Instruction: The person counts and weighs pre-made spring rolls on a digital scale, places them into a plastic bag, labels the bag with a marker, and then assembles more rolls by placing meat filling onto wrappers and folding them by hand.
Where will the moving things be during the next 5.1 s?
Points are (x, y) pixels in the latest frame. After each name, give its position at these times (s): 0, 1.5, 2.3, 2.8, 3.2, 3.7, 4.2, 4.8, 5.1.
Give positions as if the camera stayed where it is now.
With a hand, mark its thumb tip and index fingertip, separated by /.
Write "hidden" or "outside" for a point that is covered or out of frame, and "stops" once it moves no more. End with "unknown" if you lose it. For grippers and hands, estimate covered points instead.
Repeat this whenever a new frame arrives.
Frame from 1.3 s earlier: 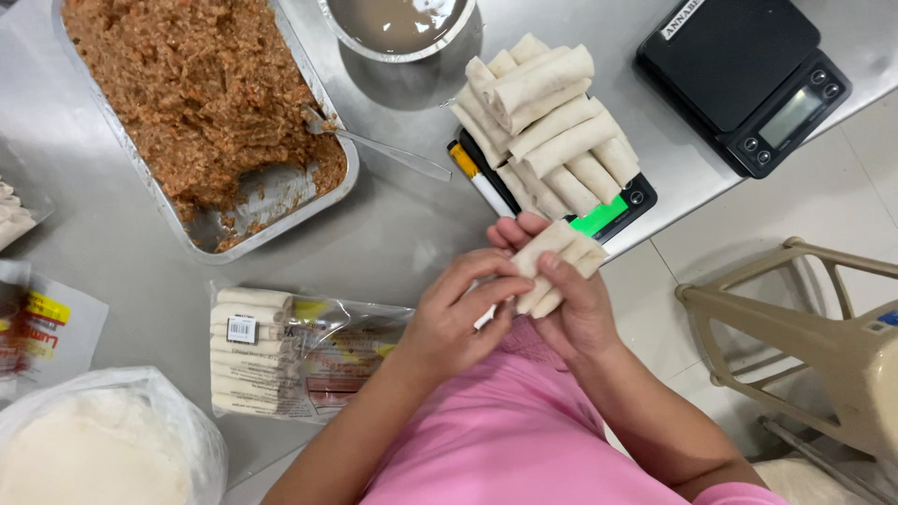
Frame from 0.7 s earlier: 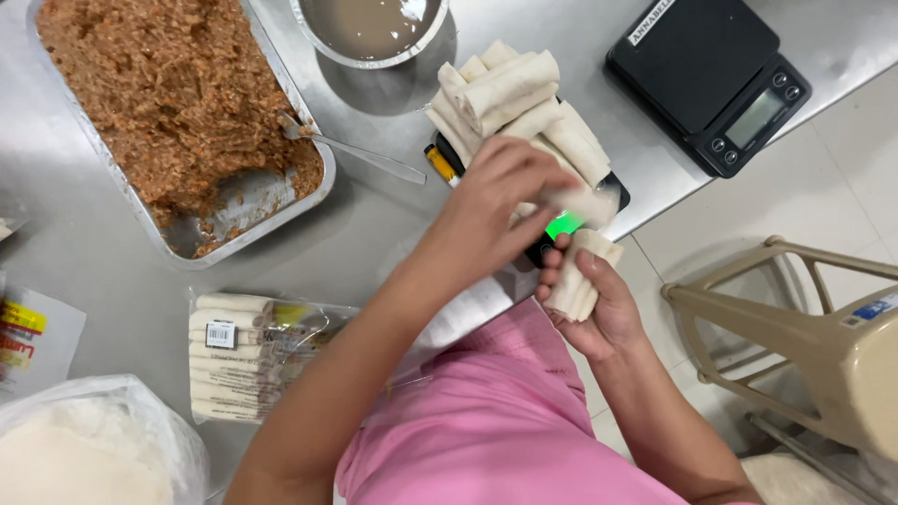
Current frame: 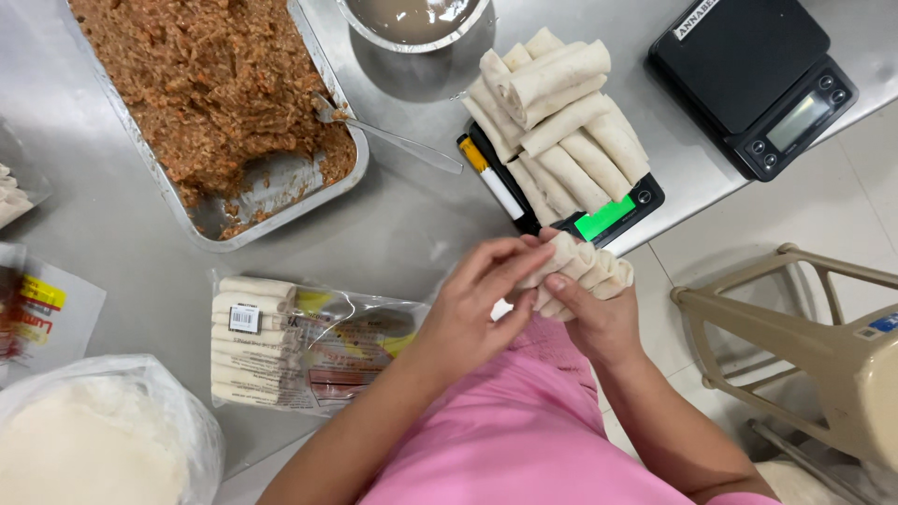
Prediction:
bunch of about six spring rolls: (578, 274) (542, 302) (554, 287) (600, 271) (585, 277) (503, 341) (461, 412) (341, 391) (529, 301)
left hand: (536, 290)/(552, 250) (481, 293)/(502, 285) (496, 303)/(506, 264) (579, 103)/(567, 28) (535, 258)/(549, 256) (437, 372)/(431, 298) (454, 483)/(397, 389) outside/(243, 352) (443, 363)/(420, 305)
right hand: (560, 276)/(549, 242) (542, 287)/(521, 252) (530, 299)/(536, 244) (598, 268)/(587, 234) (592, 263)/(564, 233) (507, 350)/(492, 294) (439, 436)/(436, 356) (378, 418)/(429, 372) (496, 329)/(594, 314)

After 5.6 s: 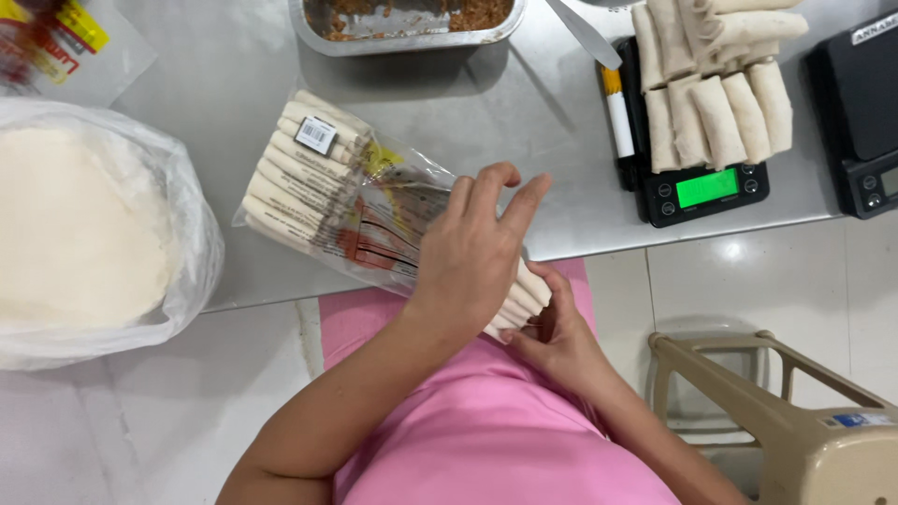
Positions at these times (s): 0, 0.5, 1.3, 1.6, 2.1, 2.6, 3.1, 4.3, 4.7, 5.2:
clear printed plastic bag: (362, 199) (377, 201) (350, 207) (392, 205) (399, 209) (400, 210) (401, 210) (369, 203) (379, 197) (365, 194)
bunch of about six spring rolls: (519, 300) (462, 248) (386, 227) (320, 231) (341, 229) (349, 229) (339, 230) (360, 213) stops
bunch of three spring rolls: hidden hidden hidden hidden hidden hidden hidden hidden outside (851, 149)
left hand: (499, 227)/(541, 179) (515, 285)/(543, 253) (497, 289)/(509, 296) (285, 156)/(295, 127) (290, 153)/(292, 121) (287, 152)/(293, 123) (290, 155)/(295, 125) (428, 275)/(389, 186) (452, 188)/(449, 142) (751, 3)/outside
right hand: (504, 336)/(524, 269) (511, 299)/(516, 219) (457, 239)/(433, 216) (357, 228)/(340, 177) (370, 227)/(368, 173) (373, 233)/(369, 178) (346, 265)/(332, 201) (527, 275)/(503, 257) (750, 53)/outside (887, 171)/(865, 117)

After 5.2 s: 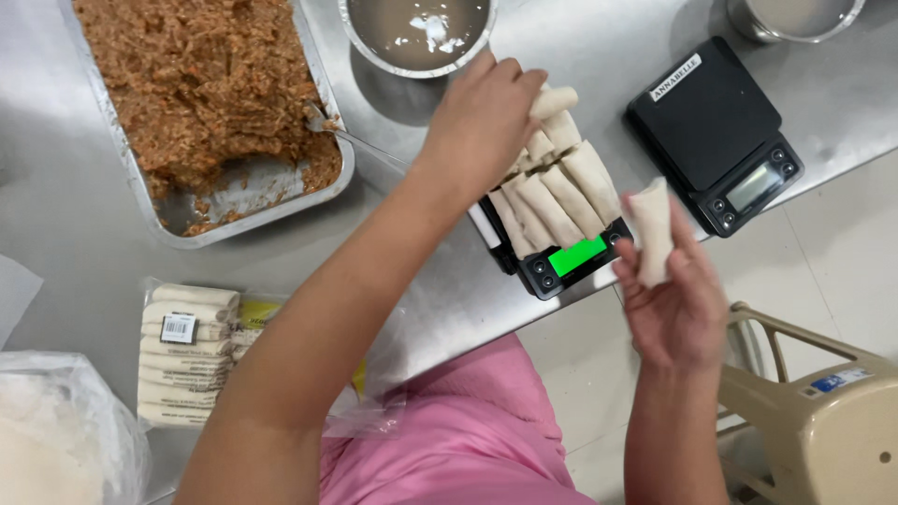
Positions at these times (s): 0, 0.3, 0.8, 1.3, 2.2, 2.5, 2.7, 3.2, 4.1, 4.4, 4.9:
bunch of three spring rolls: (651, 231) (580, 291) (453, 320) (454, 356) (613, 346) (647, 336) (618, 331) (506, 367) (441, 367) (478, 360) (342, 316)
left hand: (537, 118)/(540, 79) (507, 202)/(503, 127) (404, 345)/(408, 325) (403, 384)/(414, 342) (566, 366)/(578, 335) (565, 229)/(548, 220) (542, 235)/(517, 207) (459, 382)/(468, 347) (425, 341)/(423, 338) (396, 364)/(382, 326) (389, 347)/(394, 339)
right hand: (674, 258)/(661, 193) (568, 324)/(562, 264) (492, 313)/(443, 311) (479, 371)/(452, 309) (599, 332)/(596, 292) (636, 321)/(638, 296) (604, 315)/(604, 291) (468, 366)/(462, 343) (447, 397)/(466, 334) (483, 396)/(498, 345) (377, 373)/(379, 323)

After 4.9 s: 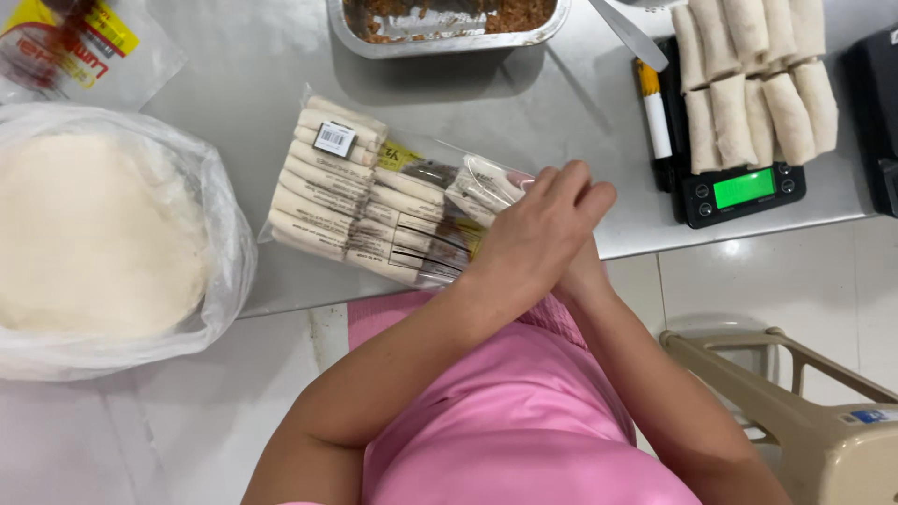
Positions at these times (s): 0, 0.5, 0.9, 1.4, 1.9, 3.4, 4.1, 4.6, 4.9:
clear printed plastic bag: (400, 203) (394, 189) (400, 190) (398, 184) (415, 194) (465, 166) stops
bunch of three spring rolls: (487, 191) (453, 163) (434, 158) (401, 148) (428, 142) stops
bunch of about six spring rolls: hidden hidden hidden hidden hidden (885, 147) (763, 203) (716, 269) (730, 241)
left hand: (579, 213)/(600, 201) (575, 197)/(582, 202) (543, 167)/(535, 166) (554, 159)/(543, 176) (425, 146)/(437, 119) (743, 120)/(761, 116) (728, 226)/(763, 168) (711, 137)/(738, 135) (732, 185)/(750, 160)
right hand: (514, 254)/(528, 206) (499, 236)/(501, 197) (529, 232)/(526, 201) (455, 208)/(442, 173) (462, 211)/(445, 181) (866, 153)/(873, 115) (740, 221)/(729, 176) (703, 249)/(697, 226) (722, 208)/(706, 198)

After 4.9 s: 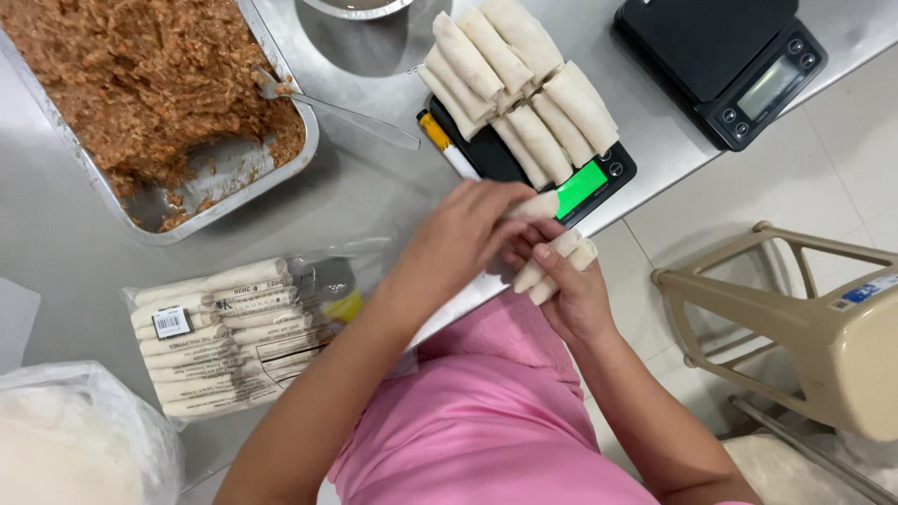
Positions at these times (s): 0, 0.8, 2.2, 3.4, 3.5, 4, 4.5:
bunch of about six spring rolls: (556, 267) (587, 258) (592, 253) (606, 244) (608, 248) (498, 319) (410, 398)
left hand: (524, 223)/(530, 193) (533, 135)/(538, 143) (531, 148)/(538, 143) (591, 122)/(626, 74) (569, 124)/(584, 106) (440, 309)/(460, 241) (419, 477)/(334, 351)
right hand: (533, 240)/(522, 231) (572, 244)/(568, 217) (588, 239)/(580, 205) (607, 235)/(597, 214) (609, 237)/(597, 214) (505, 291)/(497, 274) (396, 431)/(396, 299)

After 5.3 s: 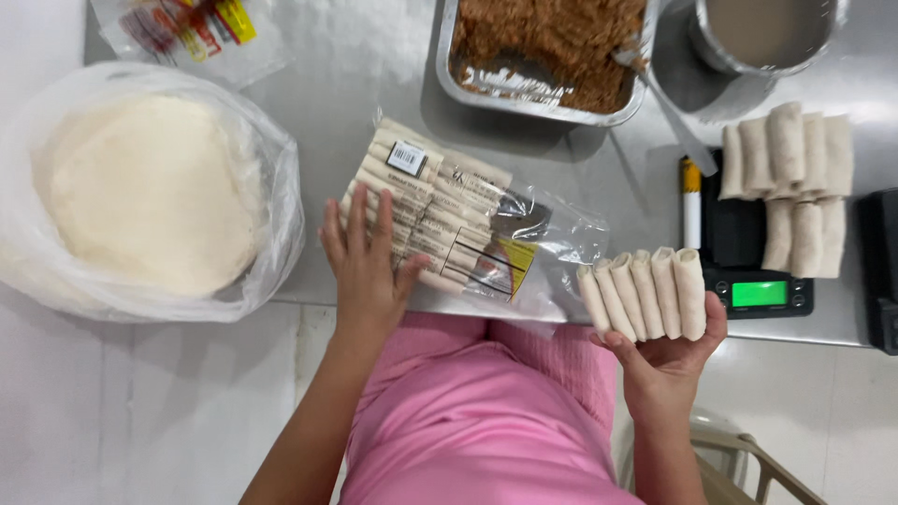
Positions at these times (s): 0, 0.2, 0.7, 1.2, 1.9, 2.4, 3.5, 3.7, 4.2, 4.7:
clear printed plastic bag: (463, 224) (479, 221) (479, 205) (477, 202) (453, 204) (464, 211) (485, 207) (485, 207) (473, 203) (479, 197)
bunch of about six spring rolls: (645, 296) (609, 322) (580, 359) (535, 263) (469, 210) (469, 214) hidden hidden hidden hidden
single spring roll: (831, 236) (831, 236) hidden hidden hidden hidden (832, 236) (867, 256) (555, 272) (509, 204)
left hand: (431, 265)/(397, 192) (425, 214)/(417, 154) (552, 331)/(594, 294) (572, 329)/(587, 324) (558, 333)/(569, 343) (441, 195)/(439, 147) (488, 231)/(498, 176) (491, 232)/(501, 178) (607, 306)/(624, 298) (612, 295)/(614, 305)
right hand: (609, 339)/(703, 296) (600, 371)/(654, 306) (607, 403)/(587, 315) (544, 331)/(567, 273) (480, 266)/(494, 218) (475, 262)/(510, 215) (830, 258)/(839, 253) (849, 274)/(870, 273) (581, 322)/(585, 309) (538, 269)/(557, 243)

